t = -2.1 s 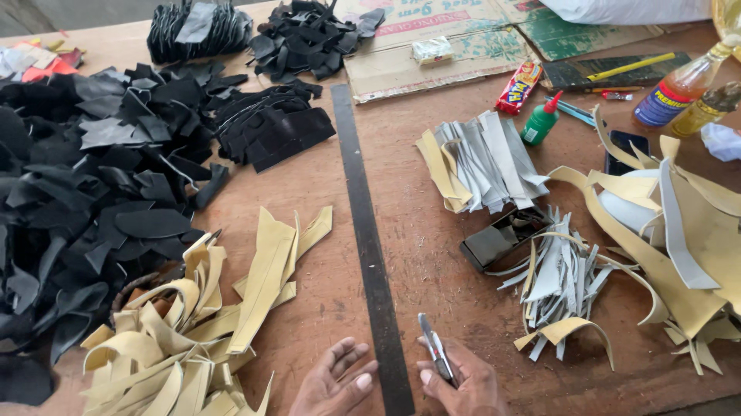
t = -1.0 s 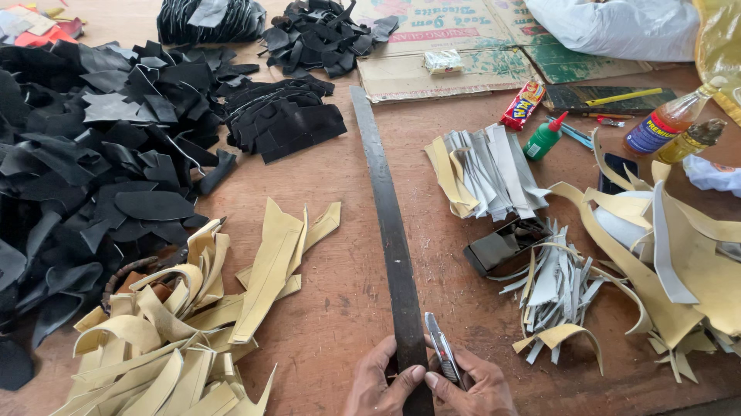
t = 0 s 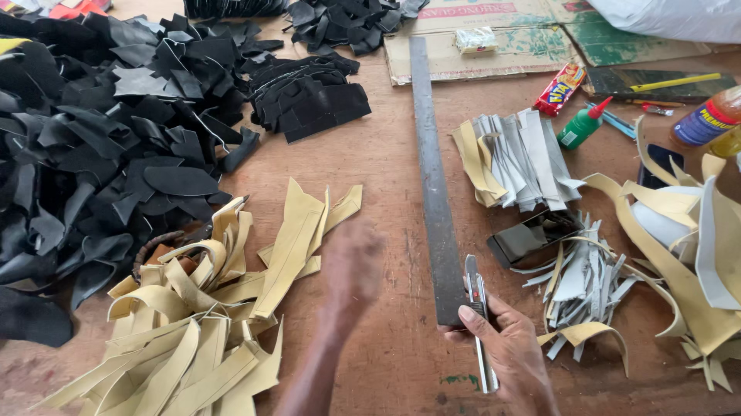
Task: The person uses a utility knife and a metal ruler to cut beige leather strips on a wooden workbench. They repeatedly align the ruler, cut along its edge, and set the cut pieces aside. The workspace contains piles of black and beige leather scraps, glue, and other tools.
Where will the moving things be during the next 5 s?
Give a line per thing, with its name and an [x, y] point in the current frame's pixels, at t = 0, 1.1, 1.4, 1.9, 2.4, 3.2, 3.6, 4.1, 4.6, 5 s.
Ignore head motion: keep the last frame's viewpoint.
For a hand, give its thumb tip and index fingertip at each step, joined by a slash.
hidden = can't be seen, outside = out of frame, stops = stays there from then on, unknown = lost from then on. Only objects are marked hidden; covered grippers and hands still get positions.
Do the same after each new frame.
long dark metal ruler: [433, 185] [447, 175] [452, 175] [451, 178] [450, 178] [414, 203] stops
silver utility knife: [479, 321] [509, 311] [520, 314] [515, 320] [513, 318] [454, 346] [437, 349] stops
wide angular beige leather piece: [289, 245] [395, 245] [397, 258] [410, 295] [427, 243] [441, 236] [441, 236] [447, 240] [445, 232] [445, 232]
left hand: [366, 250]/[375, 243] [377, 223]/[401, 225] [387, 285]/[370, 238] [407, 357]/[387, 274] [417, 293]/[411, 202] [414, 220]/[402, 179] [423, 224]/[413, 189] [449, 282]/[459, 229] [425, 228]/[416, 182] [420, 228]/[412, 184]
right hand: [464, 310]/[454, 301] [498, 296]/[488, 270] [508, 300]/[500, 273] [502, 305]/[494, 278] [500, 303]/[491, 275] [437, 354]/[442, 321] [403, 368]/[448, 311] [408, 363]/[449, 314] [413, 362]/[449, 311] [408, 365]/[442, 314]

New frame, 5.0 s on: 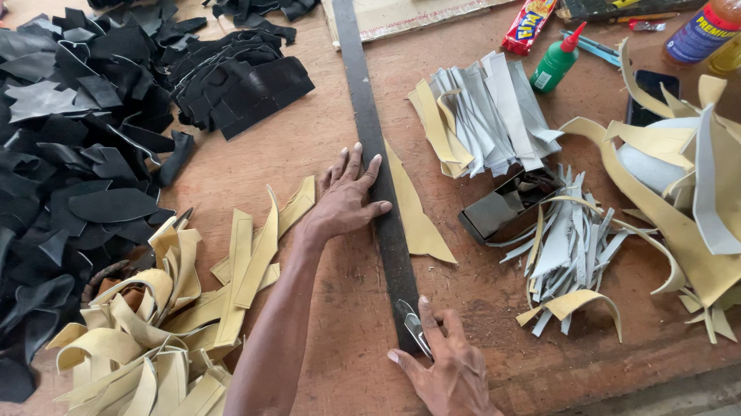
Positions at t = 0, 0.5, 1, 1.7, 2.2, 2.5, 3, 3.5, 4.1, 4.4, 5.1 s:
long dark metal ruler: [380, 176] [380, 177] [379, 177] [379, 177] [379, 176] [380, 177] [382, 177] [387, 174] [390, 173] [393, 172] [392, 167]
silver utility knife: [420, 337] [417, 339] [417, 338] [418, 337] [418, 336] [422, 336] [427, 332] [454, 263] [424, 150] [426, 151] [433, 199]
left hand: [390, 208]/[376, 161] [392, 219]/[377, 158] [393, 235]/[376, 159] [394, 236]/[377, 157] [394, 236]/[378, 158] [396, 235]/[379, 157] [400, 234]/[381, 155] [404, 233]/[382, 151] [409, 234]/[389, 150] [411, 234]/[391, 149] [412, 228]/[393, 150]
right hand: [393, 357]/[424, 298] [392, 357]/[424, 300] [394, 356]/[424, 299] [397, 355]/[425, 298] [396, 353]/[426, 295] [400, 352]/[428, 295] [403, 350]/[433, 297] [453, 273]/[456, 259] [405, 137]/[409, 145] [404, 143]/[414, 142] [416, 195]/[420, 181]

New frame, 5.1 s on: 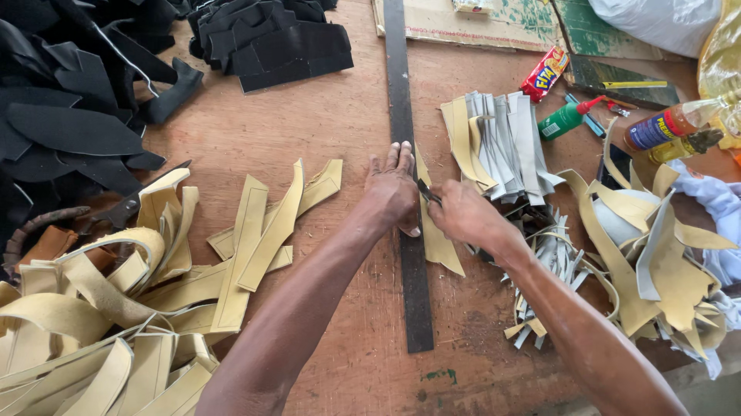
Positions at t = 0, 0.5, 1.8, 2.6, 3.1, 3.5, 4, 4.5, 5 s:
long dark metal ruler: [405, 169] [405, 170] [405, 168] [405, 171] [406, 170] [405, 168] [405, 168] [390, 185] [375, 194]
silver utility knife: [443, 210] [444, 262] [441, 167] [446, 254] [458, 262] [437, 156] [443, 200] [455, 234] [450, 269]
wide angular beige leather piece: [435, 235] [435, 235] [435, 235] [435, 235] [435, 235] [435, 235] [435, 235] [424, 212] [430, 240]
left hand: [413, 233]/[407, 153] [409, 231]/[407, 154] [412, 239]/[408, 156] [411, 230]/[407, 155] [416, 233]/[407, 149] [413, 239]/[408, 156] [412, 236]/[406, 156] [387, 248]/[390, 163] [419, 194]/[403, 163]
right hand: [431, 203]/[431, 190] [442, 256]/[443, 273] [424, 151]/[427, 159] [436, 243]/[439, 249] [451, 263]/[451, 272] [424, 138]/[421, 149] [435, 189]/[435, 197] [428, 243]/[453, 221] [428, 254]/[437, 245]

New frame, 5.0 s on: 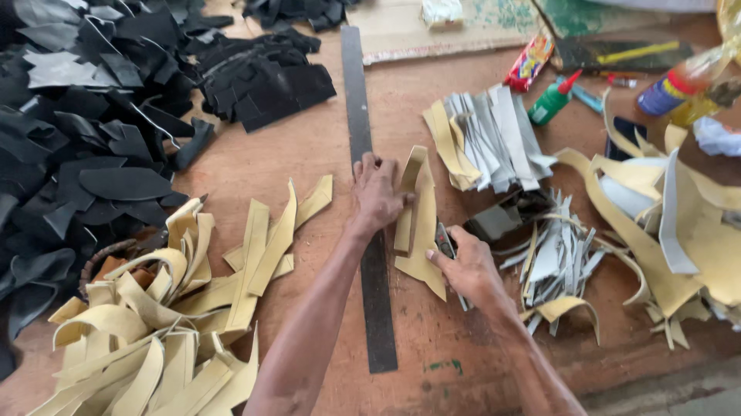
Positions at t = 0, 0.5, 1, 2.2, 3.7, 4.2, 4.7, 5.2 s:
long dark metal ruler: [366, 201] [366, 201] [366, 201] [366, 201] [366, 201] [368, 201] [377, 202] [384, 202]
silver utility knife: [452, 263] [482, 341] [513, 307] [533, 292] [501, 301] [443, 344] [434, 328] [432, 318]
wide angular beige leather piece: [424, 237] [461, 336] [549, 256] [543, 245] [656, 239] stops
narrow rectangular beige leather strip: [408, 199] [400, 200] [397, 191] [448, 148] stops
left hand: [414, 197]/[396, 171] [401, 184]/[396, 178] [395, 178]/[391, 174] [467, 257]/[462, 237] [474, 306]/[481, 275] [385, 310]/[349, 272] [408, 296]/[401, 279] [408, 287]/[399, 285]
right hand: [426, 251]/[437, 242] [467, 361]/[464, 337] [501, 302]/[499, 295] [509, 298]/[523, 288] [481, 290]/[481, 269] [416, 326]/[409, 313] [405, 324]/[407, 297] [401, 320]/[413, 303]

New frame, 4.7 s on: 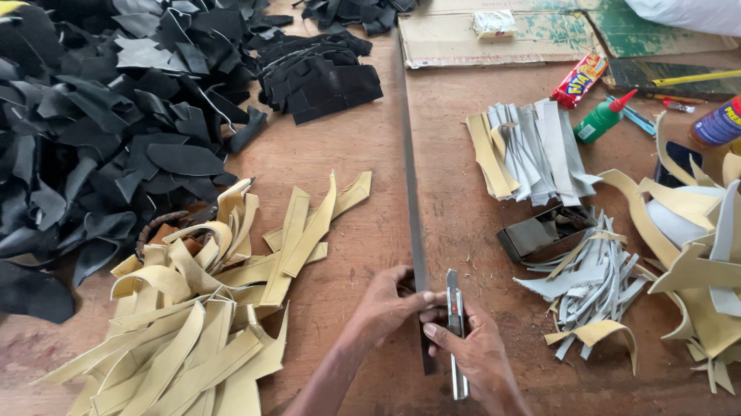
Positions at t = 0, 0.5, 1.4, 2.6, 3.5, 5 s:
long dark metal ruler: [412, 202] [418, 203] [438, 186] [456, 174] [434, 176] [420, 186]
silver utility knife: [456, 333] [455, 323] [483, 312] [523, 327] [484, 332] [450, 349]
curved pointed beige leather strip: [314, 229] [314, 229] [314, 229] [418, 197] [421, 187] [437, 198]
left hand: [433, 297]/[427, 281] [434, 289]/[425, 286] [448, 289]/[453, 266] [402, 227]/[418, 222] [426, 224]/[428, 205] [417, 204]/[413, 165]
right hand: [428, 324]/[431, 298] [424, 321]/[436, 306] [460, 304]/[461, 274] [508, 304]/[497, 281] [460, 313]/[463, 289] [412, 338]/[445, 291]

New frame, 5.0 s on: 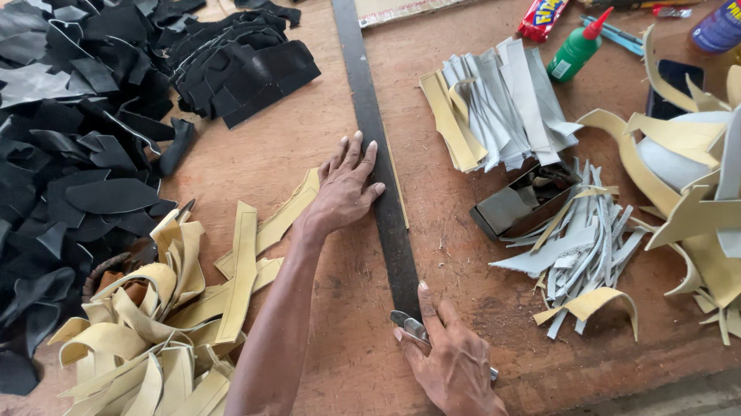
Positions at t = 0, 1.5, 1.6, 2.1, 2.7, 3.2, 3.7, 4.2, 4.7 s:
long dark metal ruler: [380, 171] [380, 169] [380, 169] [380, 169] [380, 168] [385, 159] [386, 151] [388, 153] [392, 151]
silver utility knife: [438, 342] [436, 344] [436, 342] [437, 342] [439, 341] [470, 291] [439, 157] [425, 138] [435, 155]
left hand: [383, 189]/[372, 146] [393, 230]/[371, 145] [394, 231]/[371, 145] [395, 230]/[371, 145] [396, 230]/[371, 145] [401, 225]/[378, 140] [405, 224]/[395, 168] [412, 220]/[397, 158] [410, 217]/[404, 145]
right hand: [397, 337]/[426, 280] [400, 334]/[426, 280] [401, 333]/[427, 279] [402, 333]/[425, 279] [404, 332]/[427, 280] [460, 302]/[457, 287] [419, 140]/[418, 151] [405, 131]/[406, 142] [412, 147]/[415, 136]

